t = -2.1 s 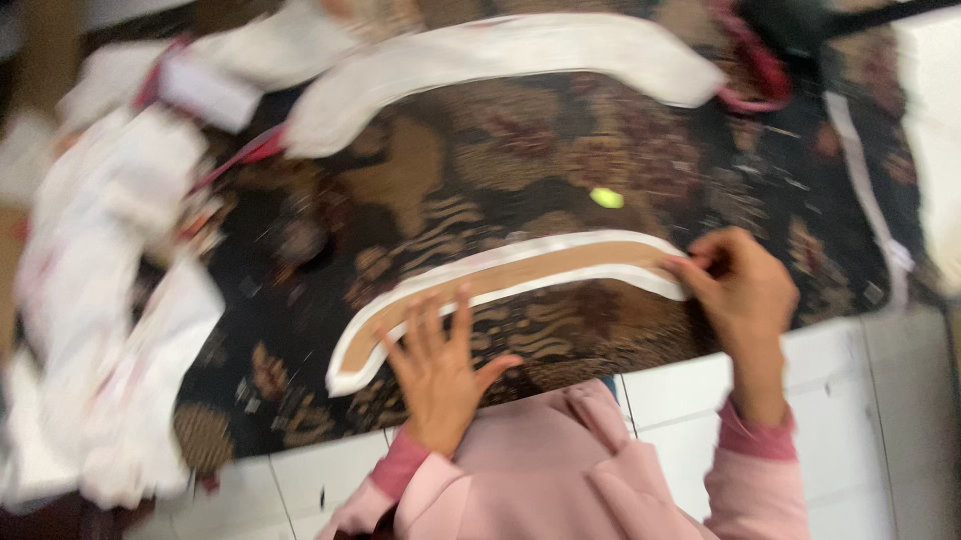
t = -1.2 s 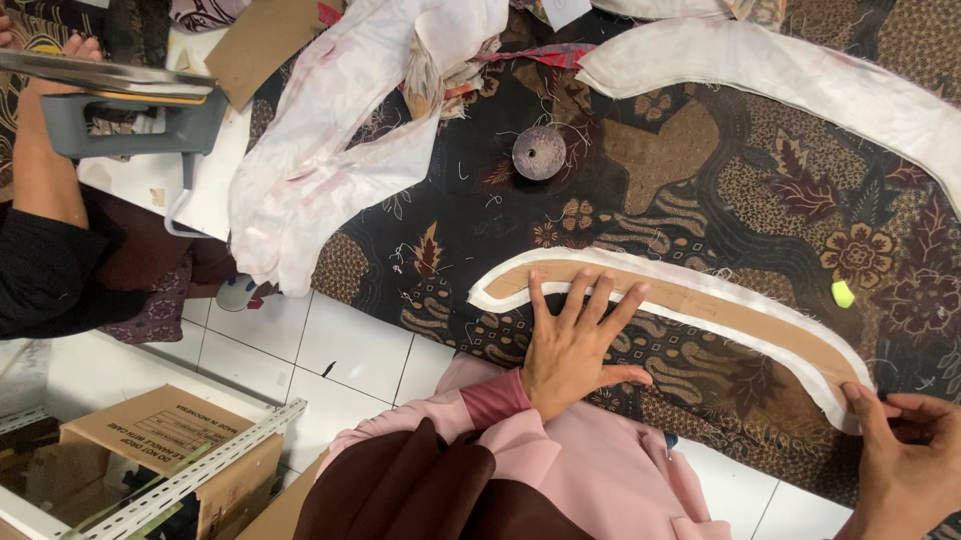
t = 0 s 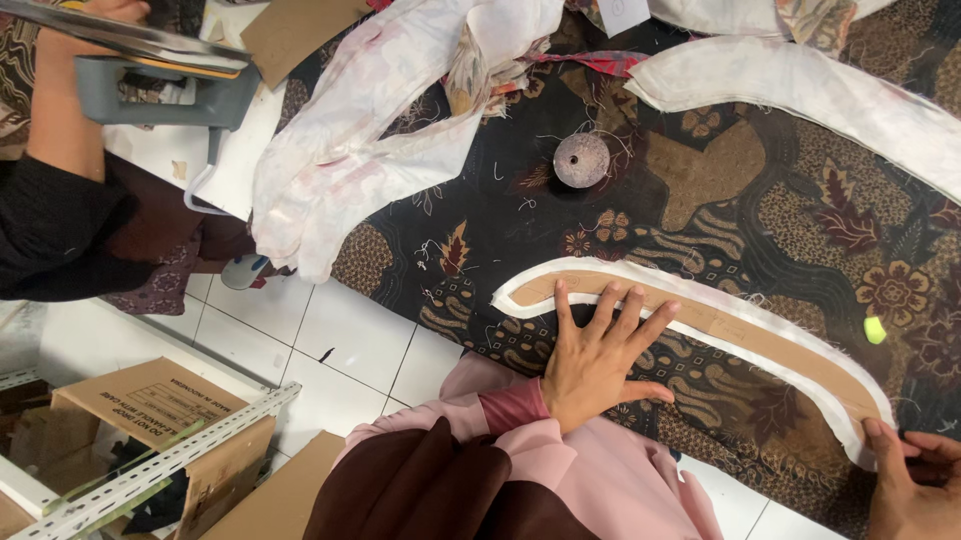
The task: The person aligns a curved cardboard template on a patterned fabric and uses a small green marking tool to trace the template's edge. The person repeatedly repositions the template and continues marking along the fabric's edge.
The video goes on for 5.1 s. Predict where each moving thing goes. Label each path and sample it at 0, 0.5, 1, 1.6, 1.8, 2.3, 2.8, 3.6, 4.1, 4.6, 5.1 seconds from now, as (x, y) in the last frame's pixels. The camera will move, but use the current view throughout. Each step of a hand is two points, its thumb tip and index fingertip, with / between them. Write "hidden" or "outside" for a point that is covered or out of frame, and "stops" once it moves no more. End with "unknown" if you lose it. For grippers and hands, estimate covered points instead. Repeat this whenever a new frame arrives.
round dark metal weight: (581, 160) (581, 160) (581, 160) (581, 160) (581, 160) (581, 160) (758, 257) (760, 302) stops
small neon green marking chalk: (874, 330) (874, 330) (874, 330) (874, 330) (874, 330) (874, 330) (874, 330) (904, 314) (879, 283) (574, 268) (554, 276)
curved cardboard template: (721, 326) (705, 325) (735, 338) (738, 343) (738, 305) stops
left hand: (670, 402)/(673, 310) (674, 404)/(675, 313) (693, 415)/(703, 328) (699, 434)/(694, 329) (697, 432)/(695, 329) (677, 415)/(679, 328) (695, 414)/(680, 317) (676, 397)/(656, 297) (659, 388)/(627, 290) (660, 386)/(621, 297) (664, 387)/(629, 297)
right hand: (874, 446)/(900, 456) (871, 431)/(904, 450) (901, 443)/(954, 462) (790, 436)/(874, 425) (805, 434)/(878, 428) (603, 223)/(649, 151) (722, 288)/(776, 218) (893, 319)/(928, 291) (885, 289)/(893, 289) (587, 278)/(571, 260) (570, 289)/(544, 272)

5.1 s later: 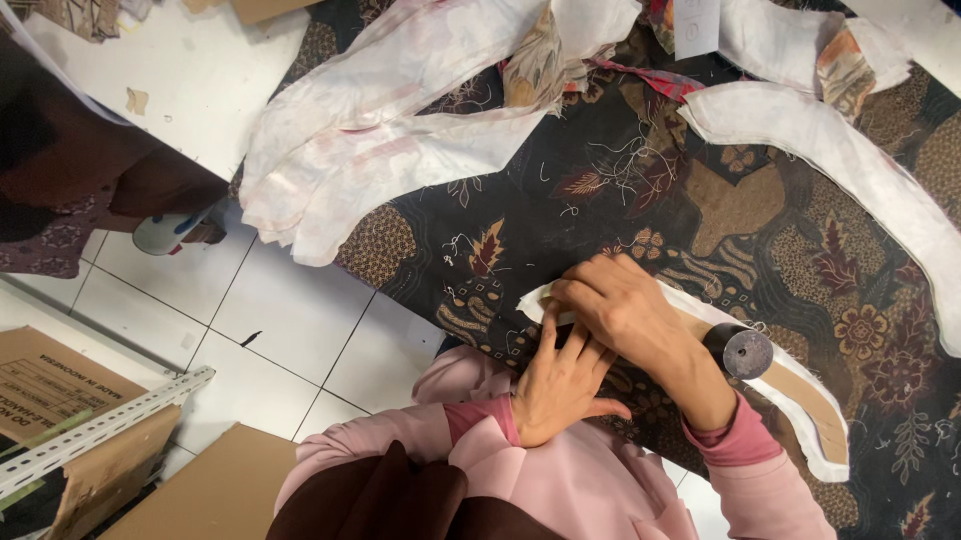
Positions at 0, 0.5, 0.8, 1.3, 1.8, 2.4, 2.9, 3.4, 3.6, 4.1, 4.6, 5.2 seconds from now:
left hand: (630, 417)/(613, 325) (629, 420)/(613, 326) (627, 419)/(610, 324) (632, 419)/(613, 320) (633, 412)/(611, 318) (636, 414)/(635, 316) (636, 419)/(637, 319) (631, 376)/(631, 316) (592, 332)/(616, 309) (603, 320)/(629, 319) (588, 325)/(622, 321) (579, 323)/(616, 321)
right hand: (574, 313)/(553, 291) (569, 316)/(549, 293) (575, 313)/(555, 288) (620, 307)/(611, 283) (623, 312)/(624, 295) (657, 326)/(667, 318) (683, 346)/(696, 336) (698, 346)/(708, 339) (677, 359)/(680, 344) (661, 356)/(665, 341) (619, 344)/(617, 328) (594, 347)/(587, 330)

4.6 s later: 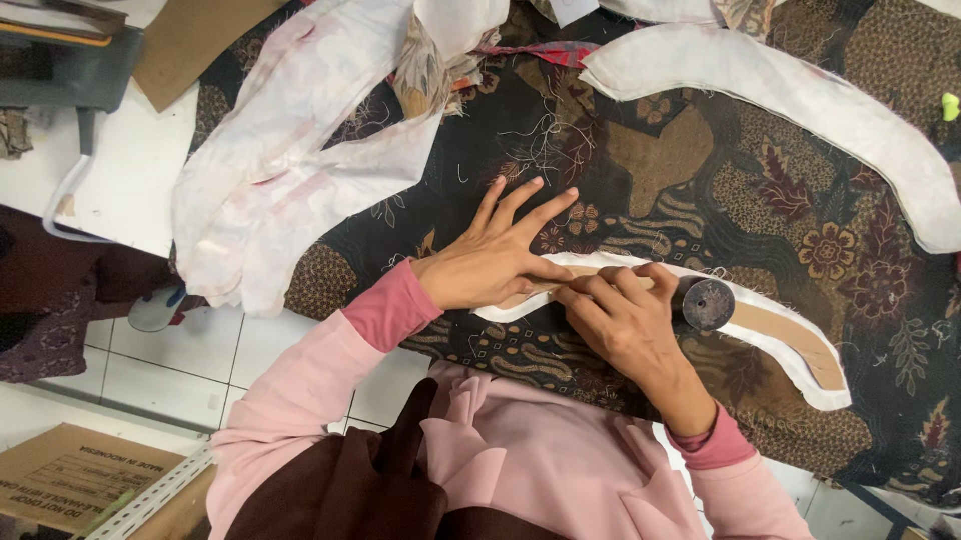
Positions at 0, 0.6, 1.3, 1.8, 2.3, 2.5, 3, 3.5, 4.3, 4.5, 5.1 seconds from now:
left hand: (539, 292)/(571, 279) (532, 292)/(567, 280) (514, 282)/(580, 281) (518, 282)/(580, 283) (546, 301)/(575, 285) (519, 287)/(577, 286) (524, 293)/(572, 283) (532, 318)/(545, 278) (534, 344)/(532, 306) (533, 345)/(530, 310) (545, 306)/(562, 268)
right hand: (573, 303)/(562, 288) (548, 313)/(533, 297) (523, 327)/(515, 316) (506, 330)/(510, 318) (499, 329)/(504, 314) (502, 329)/(504, 314) (498, 329)/(506, 317) (587, 281)/(585, 270) (504, 302)/(492, 289) (500, 305)/(485, 293) (592, 278)/(593, 263)

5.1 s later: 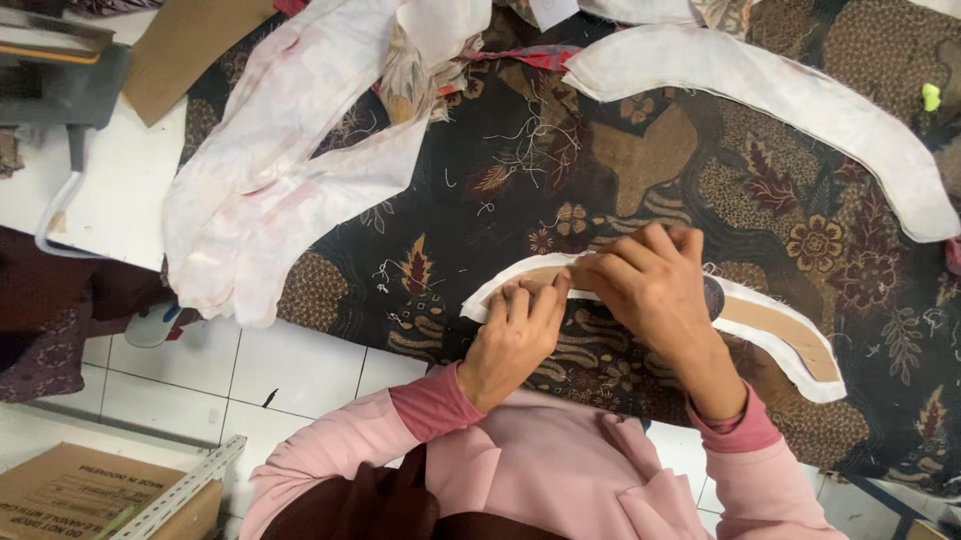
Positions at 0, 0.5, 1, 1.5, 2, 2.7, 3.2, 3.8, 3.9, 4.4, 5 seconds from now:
curved cardboard template: (676, 293) (676, 293) (676, 293) (676, 293) (676, 293) (676, 293) (660, 309) (632, 307) (627, 306) (601, 298) (601, 298)
left hand: (541, 306)/(557, 267) (545, 299)/(555, 273) (541, 300)/(556, 272) (549, 300)/(543, 296) (566, 289)/(589, 289) (565, 289)/(596, 295) (565, 289)/(597, 291) (558, 280)/(613, 288) (555, 281)/(614, 288) (550, 283)/(611, 291) (555, 288)/(601, 288)
right hand: (586, 276)/(586, 261) (580, 283)/(581, 267) (621, 293)/(627, 284) (644, 300)/(648, 288) (622, 321)/(623, 308) (630, 330)/(630, 314) (849, 377)/(859, 367) (689, 367)/(779, 352) (689, 368)/(779, 354) (694, 370)/(783, 357) (685, 372)/(774, 354)

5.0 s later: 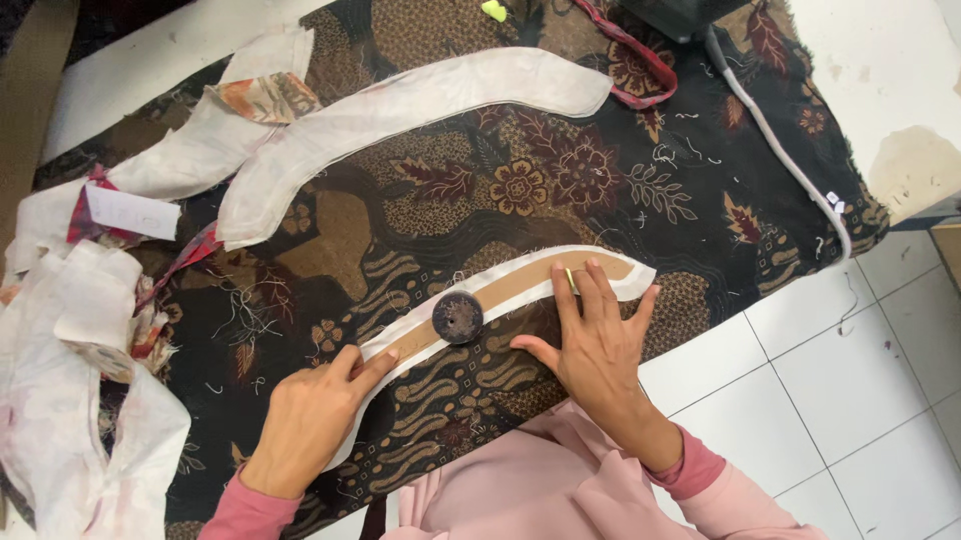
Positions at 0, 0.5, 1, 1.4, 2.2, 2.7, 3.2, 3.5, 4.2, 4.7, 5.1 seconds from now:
round dark metal weight: (458, 316) (458, 316) (446, 320) (403, 341) (371, 360) stops
small neon green marking chalk: (571, 279) (515, 293) (510, 295) (509, 294) (519, 278) (411, 324) hidden hidden hidden hidden hidden
left hand: (352, 387)/(390, 349) (354, 389)/(377, 358) (463, 352)/(443, 296) (421, 362)/(404, 317) (529, 341)/(498, 291) (546, 340)/(523, 293) (547, 335)/(524, 292) (547, 333)/(525, 293) (547, 336)/(520, 297) stops
right hand: (513, 343)/(558, 269) (474, 376)/(502, 287) (469, 374)/(495, 289) (470, 372)/(498, 290) (530, 306)/(506, 280) (425, 327)/(422, 316) (404, 335)/(392, 327) (407, 337)/(400, 326) (439, 323)/(425, 310) (451, 313)/(447, 299) (476, 306)/(460, 294)

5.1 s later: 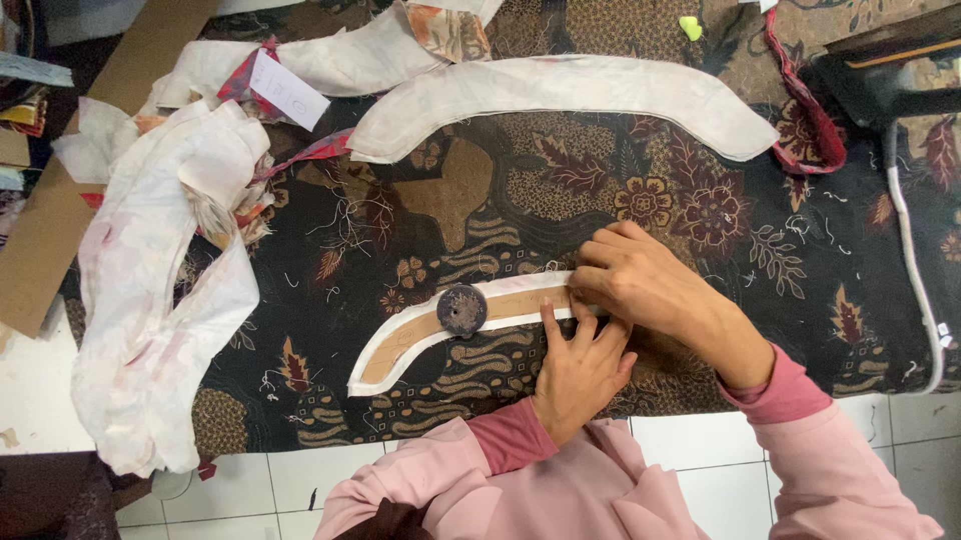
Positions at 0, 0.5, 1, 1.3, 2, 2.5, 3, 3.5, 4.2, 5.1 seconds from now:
left hand: (633, 357)/(618, 315) (634, 358)/(625, 308) (639, 350)/(641, 297) (646, 351)/(647, 298) (666, 359)/(664, 307) (679, 359)/(691, 311) (679, 359)/(699, 310) (679, 358)/(701, 310) (679, 360)/(713, 318) (683, 363)/(718, 322)
right hand: (590, 303)/(580, 285) (613, 301)/(602, 288) (641, 302)/(632, 287) (651, 303)/(641, 287) (681, 309)/(677, 291) (707, 312)/(709, 298) (720, 321)/(720, 305) (738, 322)/(739, 306) (731, 333)/(736, 316) (747, 349)/(752, 334)

